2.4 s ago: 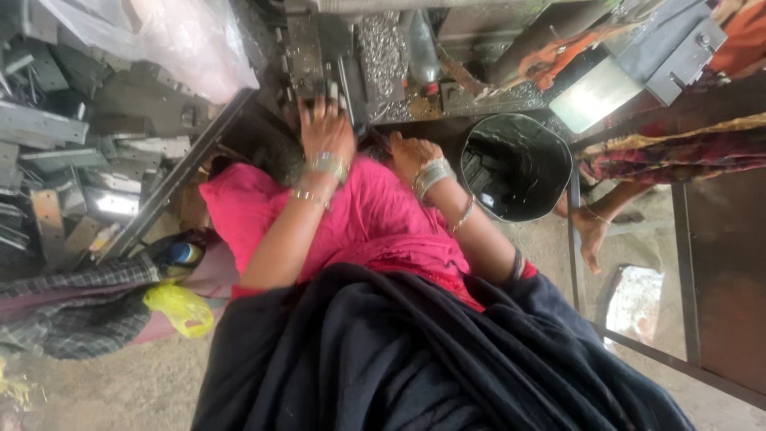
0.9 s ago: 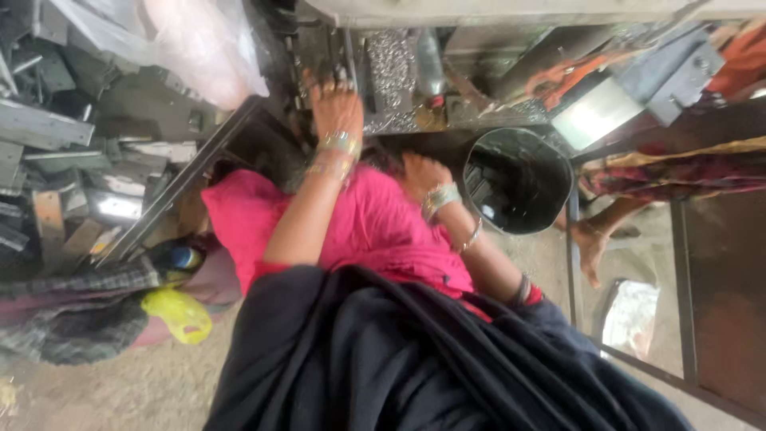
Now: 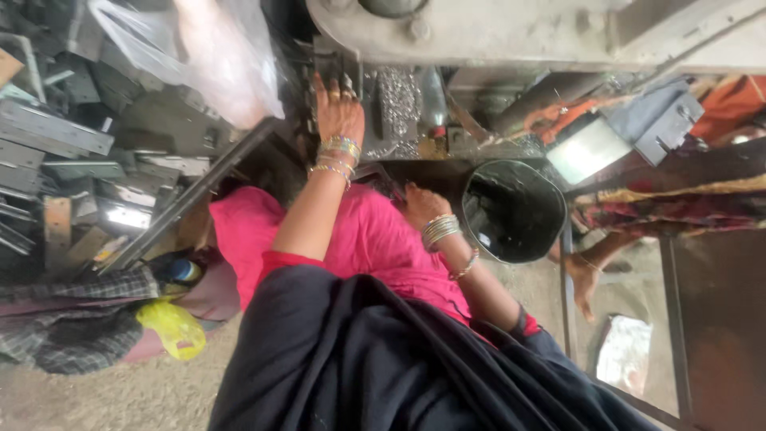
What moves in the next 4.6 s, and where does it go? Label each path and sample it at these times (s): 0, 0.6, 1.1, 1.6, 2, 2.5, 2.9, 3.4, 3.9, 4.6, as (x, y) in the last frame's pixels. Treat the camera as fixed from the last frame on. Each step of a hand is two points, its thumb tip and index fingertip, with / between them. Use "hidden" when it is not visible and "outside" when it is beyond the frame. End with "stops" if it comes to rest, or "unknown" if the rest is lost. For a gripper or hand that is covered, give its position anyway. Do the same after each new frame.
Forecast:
grey steel hinge: (343, 77) (344, 70) (346, 72) (322, 114) (156, 84) hidden hidden hidden hidden hidden
grey steel hinge: hidden hidden hidden hidden hidden (151, 79) (183, 152) (352, 114) (349, 116) (351, 105)
bent steel pipe lever handle: (385, 180) (387, 177) (389, 182) (385, 159) (376, 145) (377, 147) (382, 153) (392, 163) (388, 164) (383, 162)
left hand: (357, 102)/(351, 96) (361, 88)/(352, 79) (361, 84)/(351, 72) (337, 132)/(330, 104) (201, 92)/(161, 63) (170, 85)/(158, 62) (170, 178)/(170, 170) (352, 141)/(354, 130) (361, 147)/(358, 137) (355, 141)/(351, 133)
right hand: (399, 202)/(411, 193) (401, 200)/(410, 192) (395, 203)/(410, 196) (402, 169)/(412, 157) (397, 142)/(405, 143) (398, 144)/(407, 146) (397, 154)/(406, 160) (399, 165)/(407, 167) (395, 173)/(408, 164) (385, 184)/(404, 163)

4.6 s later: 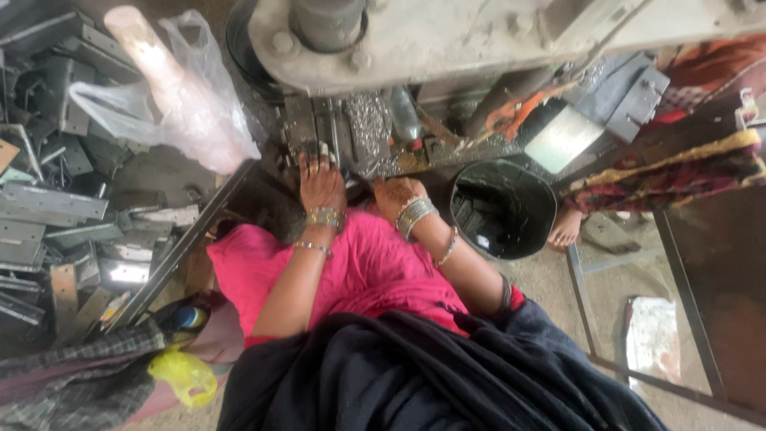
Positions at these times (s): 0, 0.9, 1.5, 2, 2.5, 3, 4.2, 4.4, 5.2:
grey steel hinge: (323, 139) (332, 140) (350, 142) stops
left hand: (335, 171)/(331, 163) (349, 193)/(337, 169) (234, 324)/(215, 321) (235, 350)/(224, 346) (310, 218)/(290, 205) (332, 199)/(324, 189) (337, 196)/(330, 190) stops
right hand: (369, 206)/(384, 183) (383, 213)/(379, 181) (379, 199)/(379, 190) (388, 196)/(382, 191) (387, 198)/(382, 194) (386, 212)/(381, 203) stops

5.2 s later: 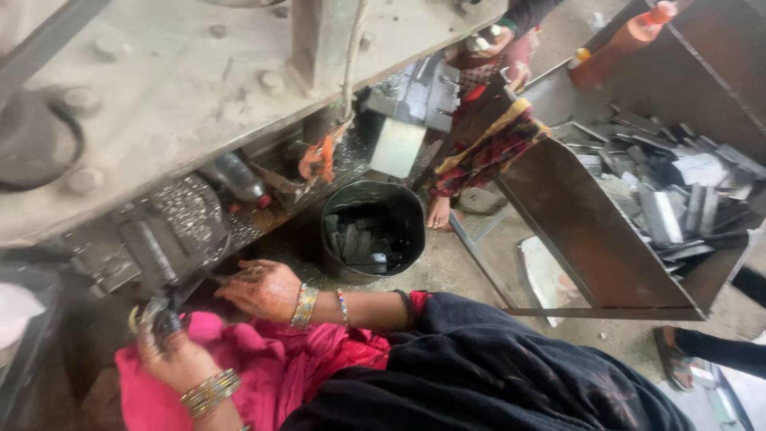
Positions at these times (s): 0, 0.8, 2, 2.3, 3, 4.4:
bent steel pipe lever handle: (207, 278) (202, 282) (200, 286) (204, 283) (198, 284) (237, 278)
left hand: (169, 314)/(157, 304) (167, 325)/(153, 312) (133, 370)/(149, 340) (139, 359)/(156, 336) (131, 357)/(160, 334) (410, 223)/(411, 188)
right hand: (236, 303)/(222, 294) (229, 302)/(220, 290) (224, 301)/(220, 294) (227, 302)/(220, 295) (228, 300)/(216, 292) (541, 157)/(543, 151)

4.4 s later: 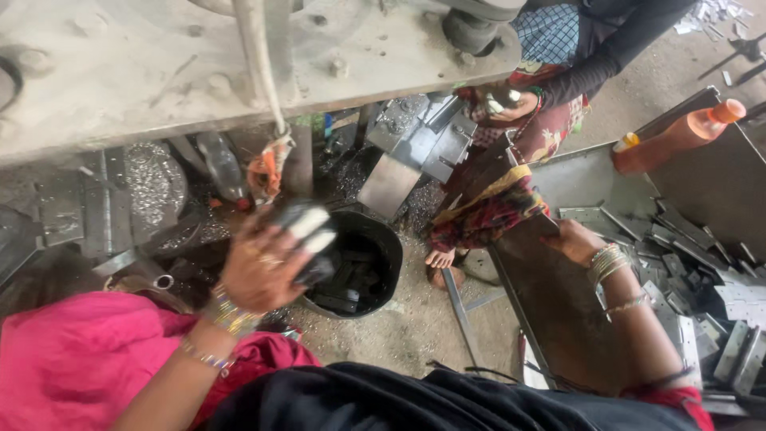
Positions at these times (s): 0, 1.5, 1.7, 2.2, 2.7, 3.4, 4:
left hand: (324, 268)/(326, 231) (538, 236)/(543, 205) (534, 258)/(536, 230) unknown
right hand: (540, 241)/(546, 234) (531, 246)/(538, 233) (533, 247)/(538, 234) (535, 242)/(541, 234) (534, 241)/(542, 234) (529, 243)/(554, 249) (540, 240)/(550, 238)

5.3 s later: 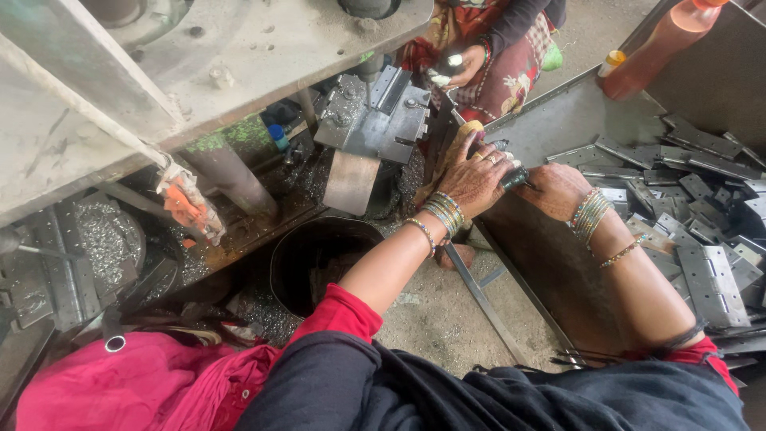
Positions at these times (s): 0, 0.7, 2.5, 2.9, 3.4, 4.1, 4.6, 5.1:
left hand: (504, 186)/(513, 162) (504, 186)/(515, 162) (513, 96)/outside (335, 301)/(356, 224) (245, 379)/(262, 334) (245, 372)/(255, 359) (238, 362)/(251, 340) (248, 378)/(259, 360)
right hand: (519, 192)/(527, 188) (518, 192)/(529, 188) (518, 185)/(519, 173) (521, 184)/(527, 180) (518, 189)/(520, 180) (328, 195)/(346, 160) (75, 365)/(64, 337) (94, 355)/(69, 335)

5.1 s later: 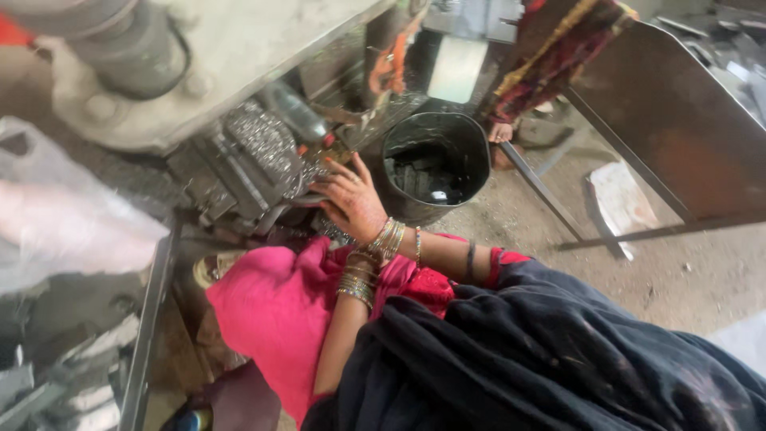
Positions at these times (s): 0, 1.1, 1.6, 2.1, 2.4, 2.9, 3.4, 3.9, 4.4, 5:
bent steel pipe lever handle: (306, 200) (306, 197) (310, 199) (312, 198) (332, 218) (304, 198) (323, 202) stops
left hand: (401, 243)/(398, 232) (394, 233)/(388, 225) (331, 242)/(327, 243) (263, 194)/(254, 192) (258, 198)/(252, 192) (262, 204)/(252, 200) (273, 213)/(252, 202) (268, 222)/(248, 204) (273, 217)/(250, 200) (271, 217)/(248, 198)
right hand: (325, 206)/(310, 186) (327, 199)/(309, 179) (336, 203)/(320, 193) (332, 203)/(324, 192) (340, 234)/(344, 214) (314, 199)/(305, 180) (686, 279)/outside (702, 395)/outside (494, 191)/(549, 203) (728, 136)/outside

